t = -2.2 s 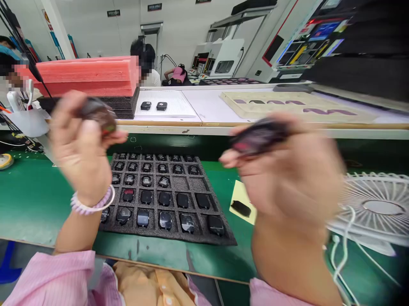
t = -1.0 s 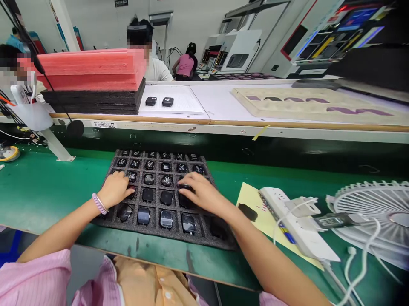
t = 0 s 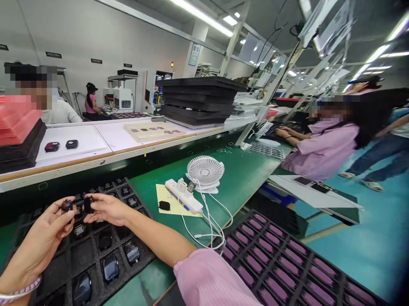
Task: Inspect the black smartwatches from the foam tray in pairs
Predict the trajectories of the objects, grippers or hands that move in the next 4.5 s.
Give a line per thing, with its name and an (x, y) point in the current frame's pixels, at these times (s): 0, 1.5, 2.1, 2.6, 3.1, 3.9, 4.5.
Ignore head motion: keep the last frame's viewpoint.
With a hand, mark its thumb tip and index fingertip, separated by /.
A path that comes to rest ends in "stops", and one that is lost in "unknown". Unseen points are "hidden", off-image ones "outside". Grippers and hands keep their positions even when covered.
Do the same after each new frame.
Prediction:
black smartwatch: (68, 207) (81, 211) (70, 214) (61, 214) (53, 215) (43, 209) (37, 208)
black smartwatch: (88, 205) (88, 211) (77, 241) (79, 244) (83, 251) (82, 259) (82, 259)
left hand: (81, 209)/(76, 199) (76, 216)/(72, 203) (72, 211)/(67, 201) unknown
right hand: (85, 206)/(84, 200) (92, 212)/(84, 202) (76, 254)/(69, 238) (79, 256)/(70, 247) (82, 249)/(73, 243) (84, 253)/(75, 253) (85, 254)/(76, 253)

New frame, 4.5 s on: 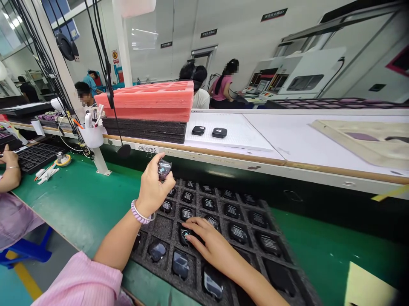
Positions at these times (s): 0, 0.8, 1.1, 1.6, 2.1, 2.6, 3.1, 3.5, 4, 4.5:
black smartwatch: (164, 169) (165, 171) (165, 172) (165, 171) (165, 171) (168, 170) (177, 174) (177, 173) (194, 182) (190, 184)
left hand: (166, 172)/(164, 155) (167, 173)/(166, 154) (167, 173)/(166, 155) (167, 173)/(166, 155) (168, 173)/(166, 155) (177, 175)/(170, 155) (182, 179)/(180, 158) (180, 183)/(179, 158) (203, 193)/(195, 168) (203, 196)/(200, 172)
right hand: (188, 233)/(179, 225) (189, 233)/(183, 228) (188, 237)/(183, 228) (188, 236)/(183, 230) (188, 236)/(183, 229) (188, 236)/(183, 230) (188, 237)/(183, 229) (188, 237)/(183, 228) (229, 244)/(220, 232) (276, 268)/(265, 263)

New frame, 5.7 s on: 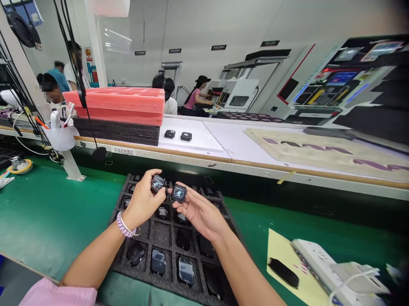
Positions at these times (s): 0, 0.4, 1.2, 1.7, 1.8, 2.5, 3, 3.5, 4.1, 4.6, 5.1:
black smartwatch: (157, 184) (161, 185) (161, 187) (163, 187) (163, 187) (163, 187) (163, 187) (161, 186) (171, 187) (172, 190) (173, 190)
black smartwatch: (179, 194) (181, 193) (182, 197) (183, 196) (183, 196) (183, 197) (183, 197) (182, 197) (188, 193) stops
left hand: (162, 189)/(161, 173) (164, 190)/(165, 176) (166, 193)/(167, 178) (167, 192)/(168, 177) (167, 193)/(168, 178) (167, 194)/(169, 179) (168, 193)/(168, 178) (168, 191)/(167, 177) (172, 184)/(171, 175) (173, 192)/(173, 182) (174, 194)/(173, 183)
right hand: (184, 189)/(176, 182) (187, 197)/(177, 184) (189, 201)/(177, 187) (190, 201)/(180, 187) (190, 201)/(179, 187) (190, 201)/(180, 187) (191, 201)/(180, 186) (189, 200)/(178, 186) (189, 194)/(184, 182) (187, 197)/(183, 184) (186, 198)/(183, 185)

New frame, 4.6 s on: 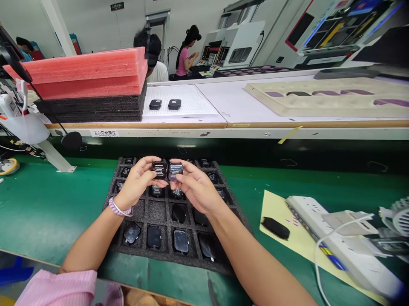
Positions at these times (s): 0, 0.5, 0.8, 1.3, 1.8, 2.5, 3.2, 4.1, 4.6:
black smartwatch: (159, 170) (159, 170) (160, 171) (149, 167) (145, 167) (147, 168) stops
left hand: (159, 172)/(159, 161) (161, 175)/(160, 162) (159, 170)/(161, 162) (159, 171)/(154, 155) (151, 170)/(150, 155) (154, 173)/(151, 157) stops
right hand: (174, 175)/(171, 162) (173, 177)/(170, 163) (176, 171)/(171, 163) stops

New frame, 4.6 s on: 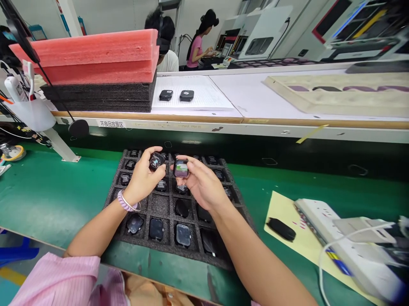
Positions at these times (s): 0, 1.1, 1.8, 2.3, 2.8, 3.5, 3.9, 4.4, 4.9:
black smartwatch: (157, 162) (167, 165) (168, 164) (170, 165) (169, 165) (168, 165) (167, 165) (171, 169) (179, 190)
left hand: (163, 166)/(161, 149) (166, 167)/(168, 156) (169, 171)/(169, 154) (167, 169)/(170, 157) (169, 166)/(169, 157) (168, 169)/(170, 157) (170, 167)/(169, 156) (173, 172)/(175, 155) (191, 223)/(195, 169)
right hand: (185, 161)/(177, 157) (189, 161)/(179, 158) (187, 161)/(179, 158) (180, 167)/(179, 159) (179, 171)/(178, 160) stops

